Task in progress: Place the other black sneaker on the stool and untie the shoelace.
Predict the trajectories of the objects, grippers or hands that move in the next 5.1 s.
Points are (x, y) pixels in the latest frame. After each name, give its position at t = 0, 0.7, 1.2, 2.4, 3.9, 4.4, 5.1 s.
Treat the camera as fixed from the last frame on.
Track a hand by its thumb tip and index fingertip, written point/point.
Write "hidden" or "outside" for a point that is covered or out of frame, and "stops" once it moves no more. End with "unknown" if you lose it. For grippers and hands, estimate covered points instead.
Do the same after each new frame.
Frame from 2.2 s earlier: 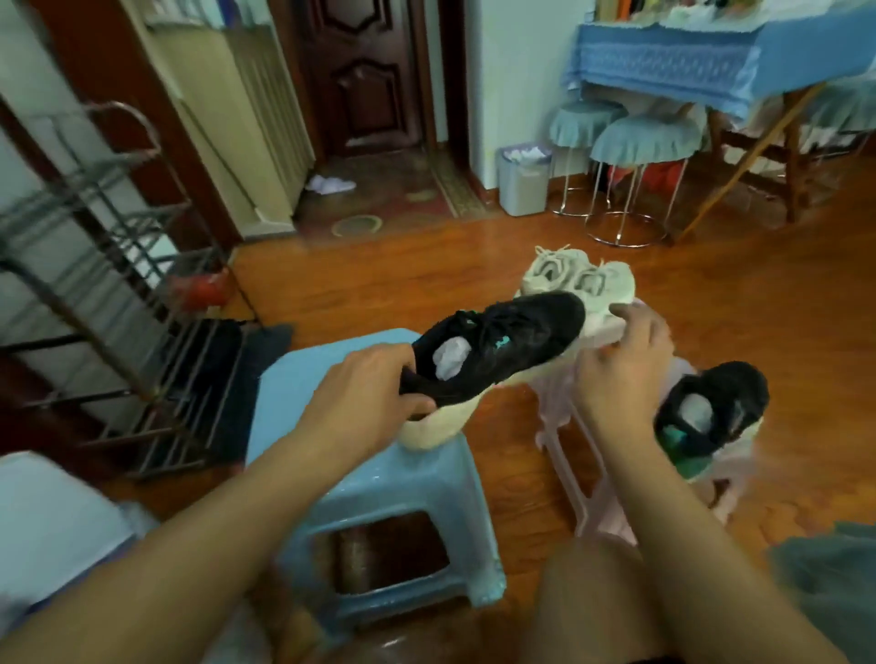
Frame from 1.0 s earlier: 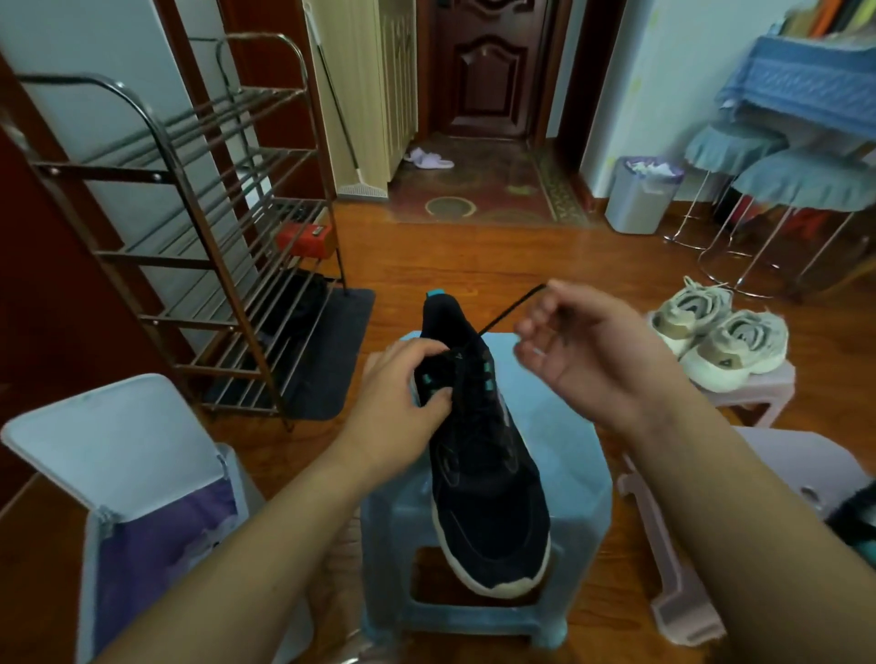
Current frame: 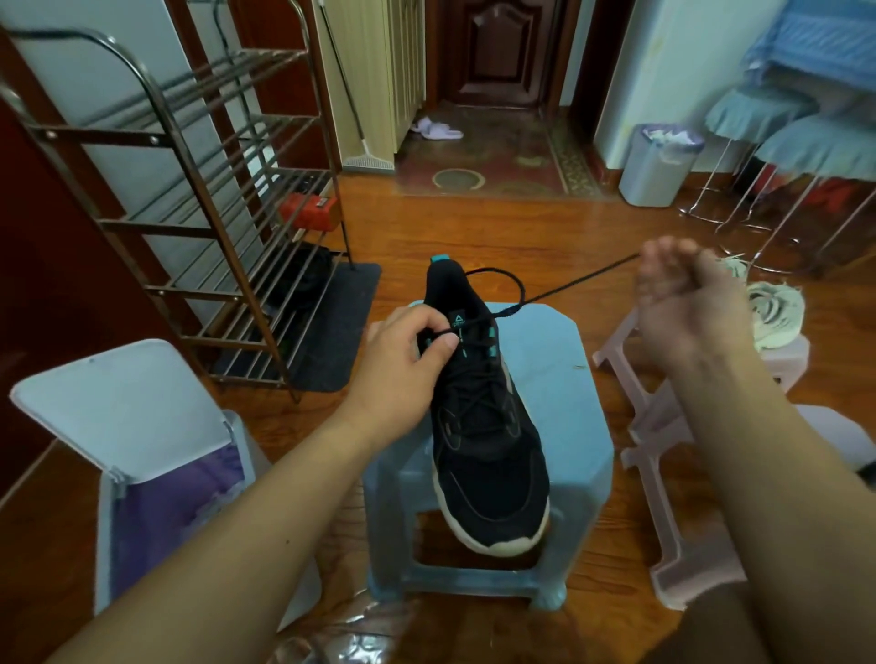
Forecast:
black sneaker with teal accents: (482, 418) (471, 423) (471, 423) (490, 411) (491, 395) stops
black shoelace: (506, 312) (463, 319) (459, 361) (563, 402) (583, 428) (504, 390) (514, 379)
left hand: (450, 334)/(450, 340) (383, 273)/(397, 317) (305, 369)/(286, 386) (479, 391)/(444, 324) (437, 379)/(427, 341) (408, 389)/(419, 389) (433, 380)/(444, 350)
right hand: (688, 248)/(671, 242) (484, 311)/(497, 299) (541, 296)/(533, 294) (726, 479)/(718, 486) (702, 449)/(688, 448) (495, 367)/(491, 367) (521, 344)/(508, 330)

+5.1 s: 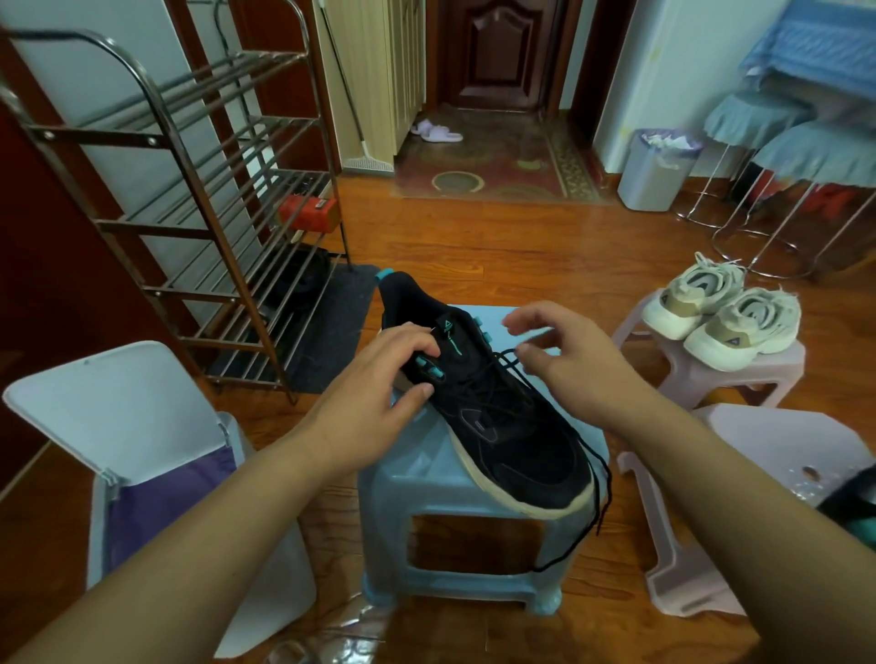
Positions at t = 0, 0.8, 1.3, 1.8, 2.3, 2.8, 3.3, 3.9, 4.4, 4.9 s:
black sneaker with teal accents: (490, 404) (490, 404) (487, 412) (488, 406) (486, 412) (475, 377) (486, 380) (484, 390) (484, 388) (486, 400)
black shoelace: (509, 383) (515, 370) (488, 395) (517, 383) (550, 392) (500, 364) (508, 353) (502, 358) (514, 377) (514, 438)
left hand: (429, 385)/(439, 354) (423, 380)/(430, 372) (420, 385)/(428, 369) (420, 380)/(431, 367) (409, 381)/(427, 375) (468, 398)/(459, 365) (459, 392)/(457, 362) (461, 403)/(463, 374) (458, 401)/(459, 369) (462, 404)/(465, 376)
right hand: (517, 348)/(504, 335) (553, 323)/(550, 330) (493, 366)/(488, 368) (544, 333)/(538, 319) (612, 332)/(609, 330) (485, 375)/(503, 388) (509, 377)/(509, 388) (489, 355)/(517, 392) (509, 385)/(516, 397) (483, 364)/(518, 399)

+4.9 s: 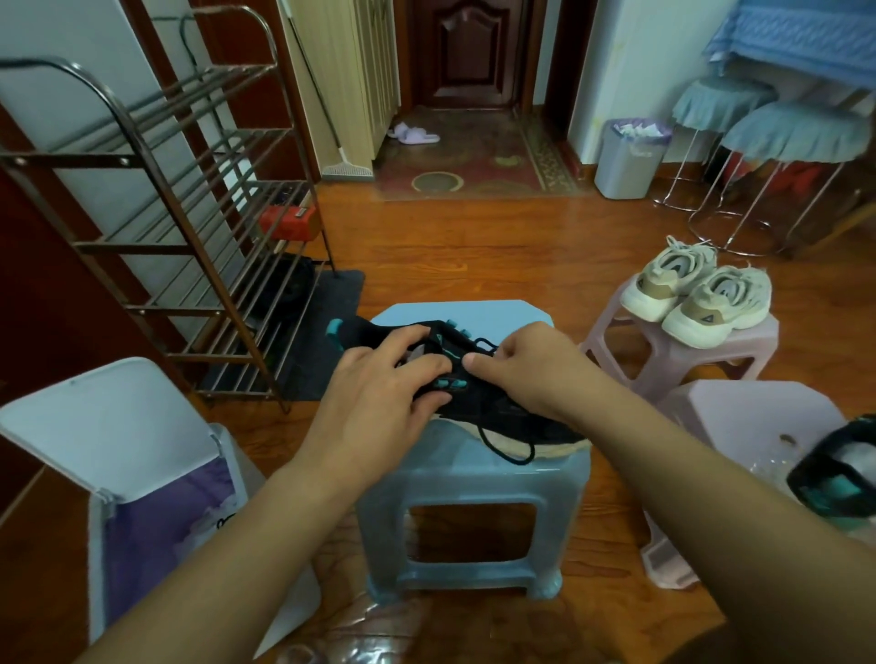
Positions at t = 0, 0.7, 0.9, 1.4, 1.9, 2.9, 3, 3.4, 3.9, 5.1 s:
black sneaker with teal accents: (468, 390) (474, 390) (467, 389) (481, 387) (467, 381) (469, 407) (468, 410) (464, 405) (467, 410) (473, 410)
black shoelace: (495, 424) (483, 434) (489, 440) (507, 457) (483, 449) (451, 471) (451, 472) (444, 474) (446, 480) (454, 465)
left hand: (442, 395)/(444, 369) (445, 393)/(449, 364) (443, 396)/(447, 367) (444, 389)/(446, 362) (443, 394)/(445, 364) (409, 399)/(425, 378) (406, 392)/(423, 378) (410, 389)/(427, 371) stops
right hand: (460, 356)/(496, 387) (487, 346)/(515, 381) (471, 363)/(498, 383) (526, 525)/(551, 534) (483, 403)/(506, 417) (489, 403)/(484, 391) (477, 403)/(477, 396) (461, 384)/(476, 403) (461, 369)/(486, 415) (478, 350)/(503, 399)

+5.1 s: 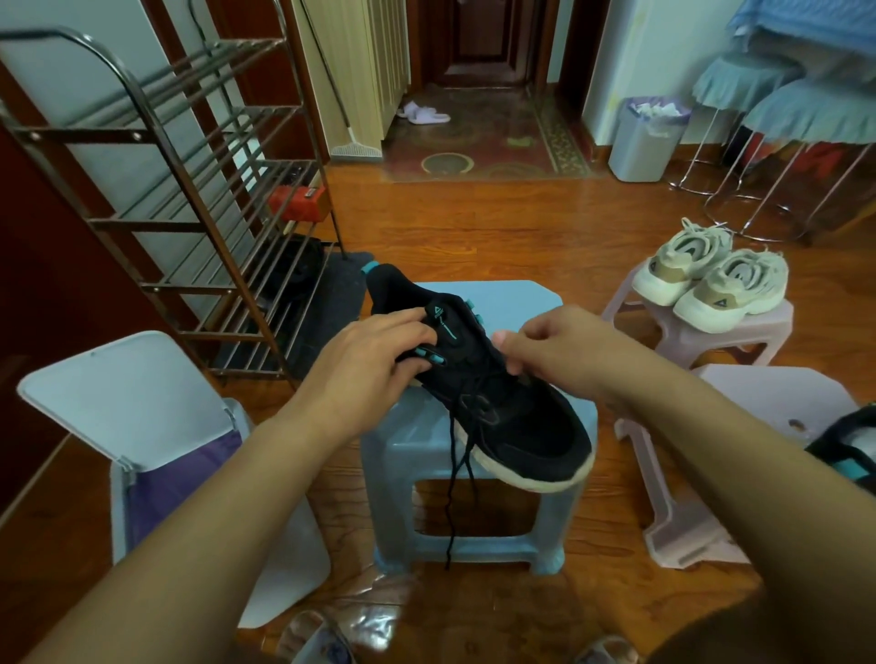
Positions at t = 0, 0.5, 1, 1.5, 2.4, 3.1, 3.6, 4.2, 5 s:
black sneaker with teal accents: (482, 386) (468, 383) (470, 390) (466, 373) (485, 384) stops
black shoelace: (463, 438) (457, 455) (462, 468) (472, 545) (465, 462) (463, 454) (530, 360) (479, 441) (577, 384)
right hand: (489, 326)/(513, 374) (463, 396)/(472, 406) (461, 358)/(494, 385) (466, 481)/(488, 492) (495, 362)/(493, 365) (511, 342)/(481, 319) (643, 295)/(642, 290) (491, 354)/(496, 356) (636, 360)/(674, 394)

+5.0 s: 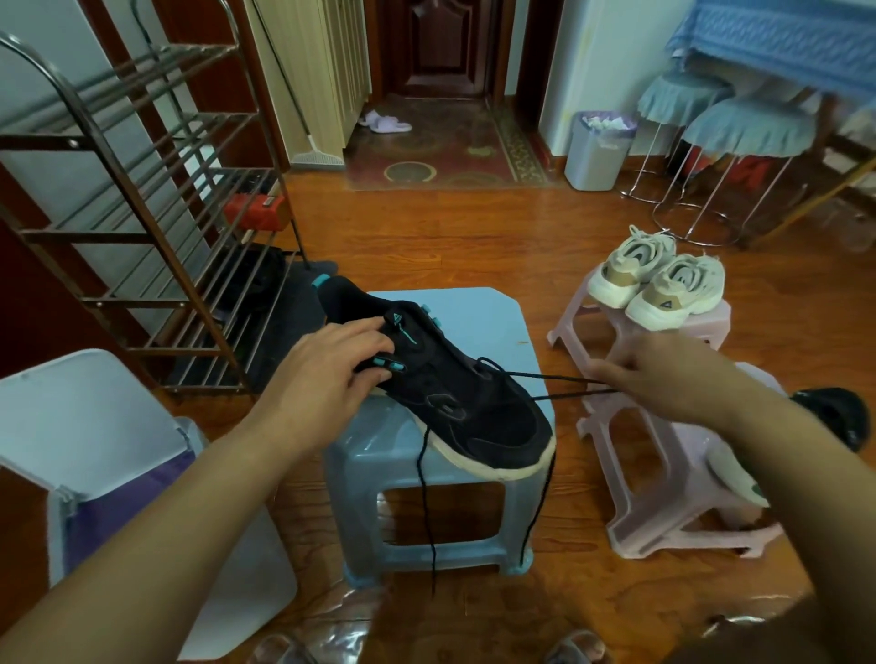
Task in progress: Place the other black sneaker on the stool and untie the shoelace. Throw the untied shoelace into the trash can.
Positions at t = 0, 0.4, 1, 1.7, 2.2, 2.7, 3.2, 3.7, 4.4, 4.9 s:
black sneaker with teal accents: (445, 386) (437, 383) (438, 370) (440, 365) (438, 365) (442, 370) (294, 388) (294, 388) (402, 356) (493, 358)
black shoelace: (534, 386) (520, 469) (547, 325) (613, 333) (518, 342) (572, 338) (368, 367) (92, 544) (179, 533) (179, 533)
left hand: (383, 373)/(393, 352) (383, 374)/(394, 353) (393, 372)/(400, 352) (391, 370)/(399, 348) (390, 371)/(398, 345) (389, 368)/(400, 346) (234, 321)/(343, 350) (49, 532)/(68, 518) (215, 406)/(238, 358) (429, 391)/(438, 358)
right hand: (587, 361)/(623, 392) (456, 419)/(481, 377) (628, 241)/(646, 257) (609, 276)/(600, 287) (483, 390)/(492, 323) (566, 335)/(576, 351) (352, 285)/(319, 313) (117, 499)/(129, 429) (420, 382)/(443, 307) (561, 369)/(560, 315)

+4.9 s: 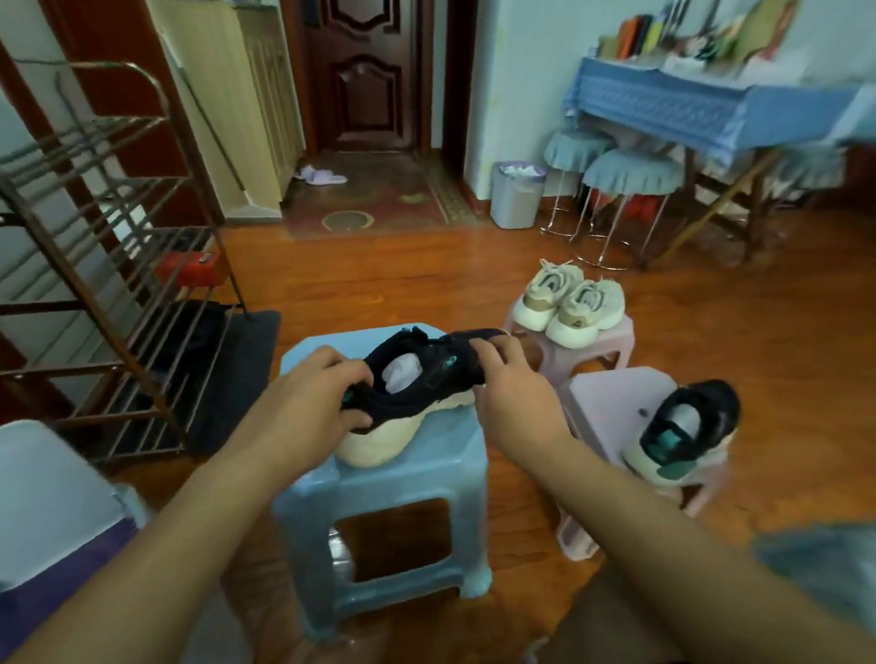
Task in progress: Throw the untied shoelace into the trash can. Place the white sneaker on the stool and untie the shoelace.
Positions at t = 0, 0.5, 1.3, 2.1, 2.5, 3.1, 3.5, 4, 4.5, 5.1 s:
black sneaker with teal accents: (424, 383) (625, 362) (637, 377) stops
white sneaker: (587, 312) (587, 312) (603, 303) (425, 322) (373, 423) (372, 424) (372, 420) (370, 417) (366, 418) (360, 418)
white shoelace: (591, 294) (591, 294) (591, 294) (591, 294) (591, 294) (382, 376) (389, 354) (386, 377) (406, 326) (376, 337)
left hand: (368, 417)/(374, 387) (613, 379)/(616, 354) (485, 371)/(470, 375) (339, 312)/(335, 276) (380, 428)/(337, 372) (357, 371)/(349, 335) (352, 375)/(346, 337) (353, 373)/(346, 339) (340, 360)/(347, 347) (256, 308)/(272, 328)
right hand: (482, 386)/(476, 341) (678, 415)/(679, 392) (574, 313)/(586, 289) (498, 348)/(498, 316) (407, 341)/(381, 313) (350, 367)/(368, 351) (397, 278)/(388, 291) (360, 361)/(388, 365) (441, 236)/(433, 234) (413, 297)/(418, 302)

